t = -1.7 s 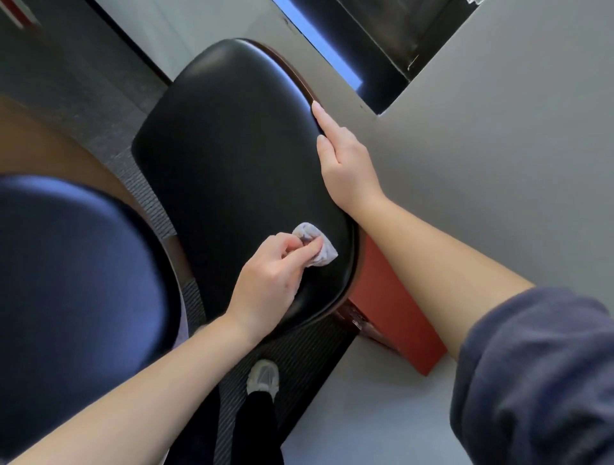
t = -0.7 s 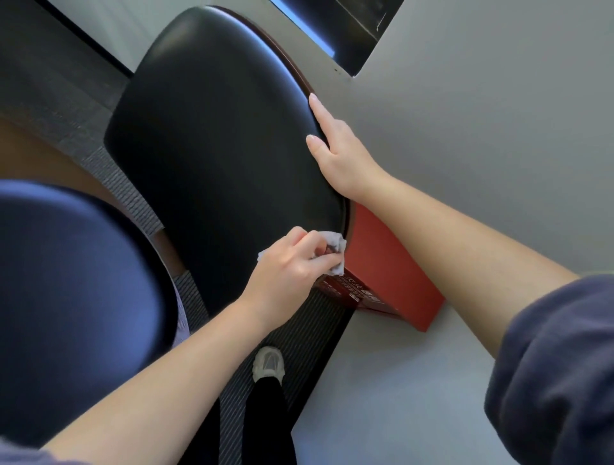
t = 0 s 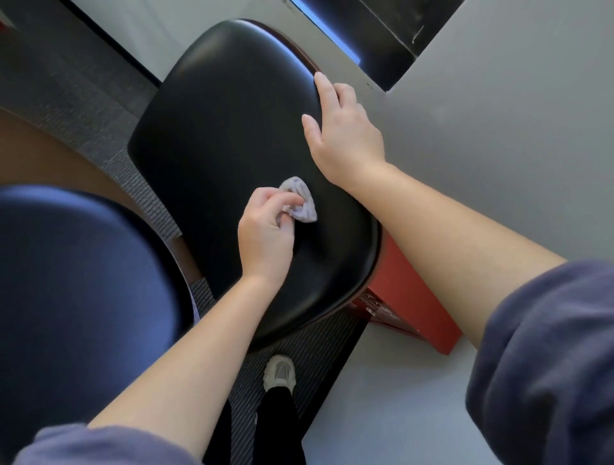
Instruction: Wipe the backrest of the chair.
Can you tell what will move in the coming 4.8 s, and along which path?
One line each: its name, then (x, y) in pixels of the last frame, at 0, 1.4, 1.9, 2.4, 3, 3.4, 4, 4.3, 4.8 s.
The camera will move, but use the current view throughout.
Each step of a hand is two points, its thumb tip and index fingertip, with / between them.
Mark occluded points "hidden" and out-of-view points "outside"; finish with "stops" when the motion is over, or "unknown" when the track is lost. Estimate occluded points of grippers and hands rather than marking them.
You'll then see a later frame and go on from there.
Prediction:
small pale patterned cleaning cloth: (300, 198) (186, 66) (257, 124) (308, 220) (332, 272) (347, 287) (304, 260) (279, 202) (213, 125)
left hand: (284, 214)/(301, 202) (183, 80)/(174, 58) (257, 139)/(258, 126) (297, 231)/(307, 226) (320, 288)/(331, 281) (342, 300)/(354, 295) (296, 276)/(303, 271) (275, 216)/(278, 206) (203, 138)/(205, 128)
right hand: (307, 111)/(322, 68) (294, 112)/(318, 63) (295, 113)/(318, 63) (300, 120)/(319, 66) (324, 168)/(333, 119) (332, 186)/(337, 139) (318, 185)/(326, 133) (288, 160)/(283, 108) (288, 163)/(285, 112)

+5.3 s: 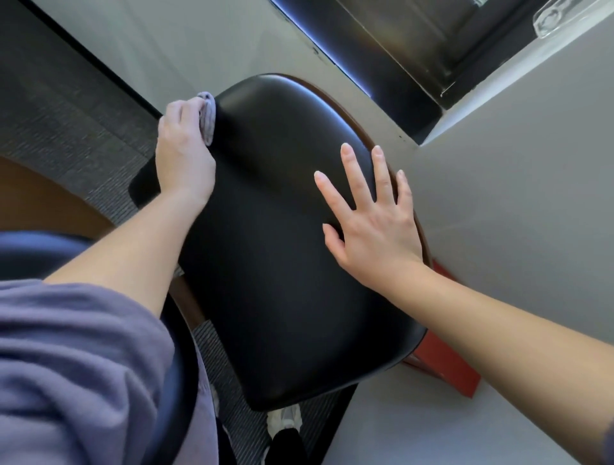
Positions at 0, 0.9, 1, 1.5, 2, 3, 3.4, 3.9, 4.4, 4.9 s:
small pale patterned cleaning cloth: (207, 117) (273, 195) (291, 220) (294, 312) (281, 284) (302, 344) (306, 370) (281, 330) (269, 282) (232, 207)
left hand: (192, 137)/(199, 108) (267, 214)/(271, 188) (284, 239)/(289, 213) (281, 309)/(281, 276) (254, 296)/(256, 279) (280, 401)/(276, 349) (271, 417)/(274, 365) (263, 408)/(263, 359) (256, 375)/(261, 324) (243, 321)/(239, 274)
right hand: (329, 222)/(327, 170) (328, 223)/(327, 171) (329, 223)/(327, 171) (340, 214)/(327, 191) (285, 276)/(274, 262) (322, 365)/(303, 372) (335, 389)/(331, 409) (309, 348)/(294, 346) (296, 302)/(271, 289) (248, 228)/(222, 206)

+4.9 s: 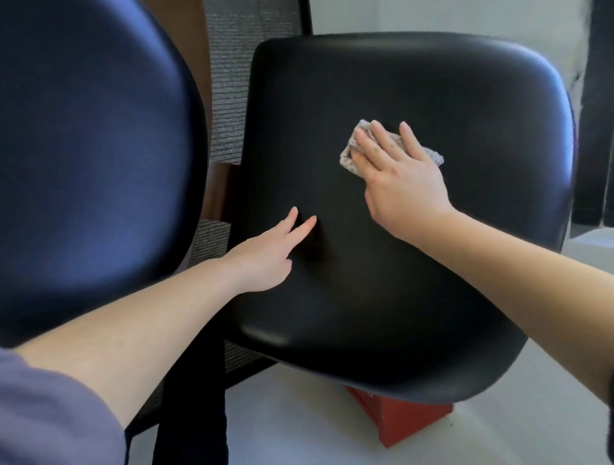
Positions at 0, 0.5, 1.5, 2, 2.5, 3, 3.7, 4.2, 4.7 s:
small pale patterned cleaning cloth: (369, 149) (419, 37) (326, 92) (320, 134) (287, 259) (283, 271) (277, 342) (246, 281) (248, 246)
left hand: (286, 255)/(313, 212) (317, 190)/(345, 140) (277, 221)/(296, 173) (289, 273)/(283, 220) (272, 321)/(263, 248) (260, 336)/(251, 267) (245, 322)/(238, 266) (239, 312)/(227, 270) (256, 296)/(233, 249)
right hand: (367, 180)/(358, 140) (432, 64)/(438, 23) (329, 136)/(310, 102) (318, 164)/(302, 129) (301, 281)/(274, 258) (296, 294)/(266, 276) (297, 366)/(283, 368) (257, 299)/(235, 277) (259, 259)/(241, 230)

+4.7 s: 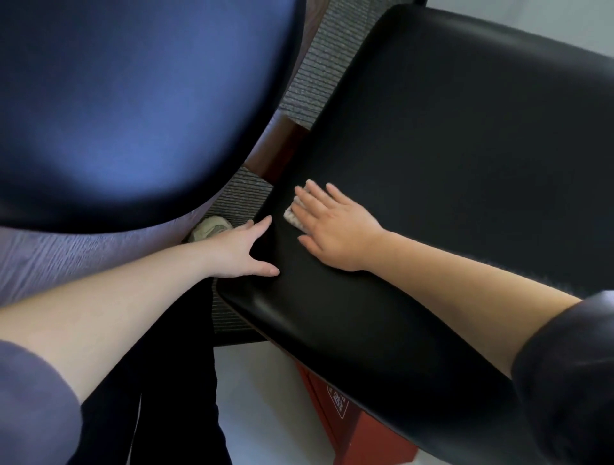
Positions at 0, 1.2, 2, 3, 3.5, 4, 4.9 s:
small pale patterned cleaning cloth: (295, 215) (430, 9) (331, 142) (227, 281) (255, 334) (214, 299) (341, 143)
left hand: (279, 271)/(269, 212) (334, 202)/(359, 144) (288, 230)/(296, 170) (188, 199)/(224, 159) (171, 203)/(206, 164) (175, 208)/(203, 164) (220, 182)/(245, 140)
right hand: (302, 234)/(293, 196) (428, 35)/(453, 3) (334, 167)/(325, 131) (244, 290)/(219, 277) (272, 334)/(274, 347) (221, 300)/(216, 303) (285, 153)/(293, 147)

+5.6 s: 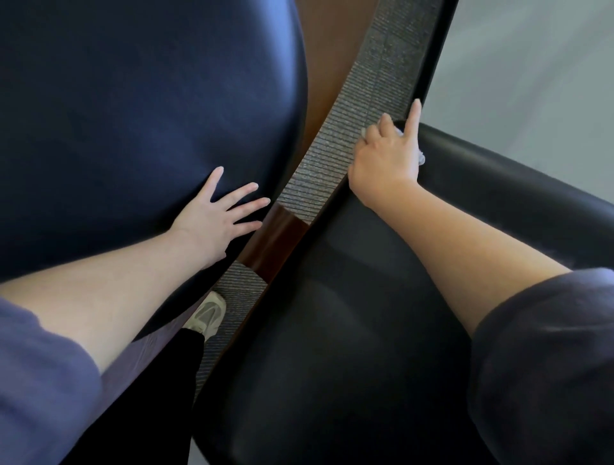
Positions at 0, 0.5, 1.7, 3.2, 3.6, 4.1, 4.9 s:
small pale patterned cleaning cloth: (419, 157) (444, 138) (288, 294) (186, 439) (246, 341) hidden hidden
left hand: (234, 252)/(266, 216) (234, 244)/(266, 215) (198, 296)/(223, 256) (146, 333)/(183, 295) (146, 337)/(184, 297) (152, 335)/(191, 294) (205, 283)/(235, 241)
right hand: (361, 155)/(378, 152) (375, 127)/(387, 116) (227, 318)/(239, 309) (172, 457)/(204, 434) (178, 393)/(210, 373) (240, 295)/(257, 290) (319, 195)/(339, 185)

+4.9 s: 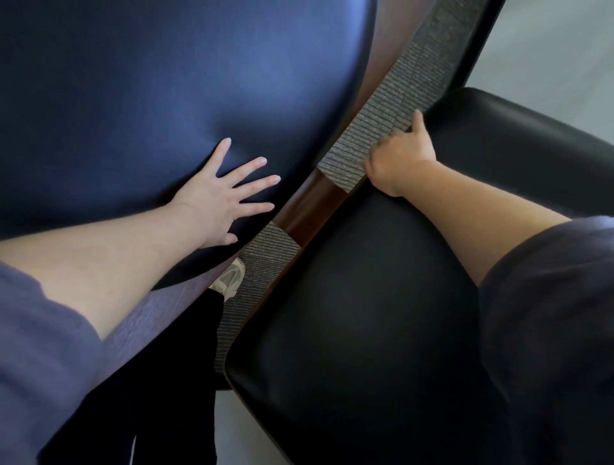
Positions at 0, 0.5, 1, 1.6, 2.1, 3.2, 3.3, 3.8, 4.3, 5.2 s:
small pale patterned cleaning cloth: hidden hidden outside outside outside hidden hidden hidden (217, 360) (217, 260)
left hand: (246, 236)/(278, 199) (252, 227)/(284, 192) (467, 360)/(484, 276) outside outside (345, 456)/(454, 447) (344, 452)/(447, 438) (326, 432)/(403, 399) (286, 382)/(355, 342) (187, 246)/(216, 220)
right hand: (365, 161)/(383, 155) (449, 86)/(483, 87) (588, 133)/outside outside outside unknown

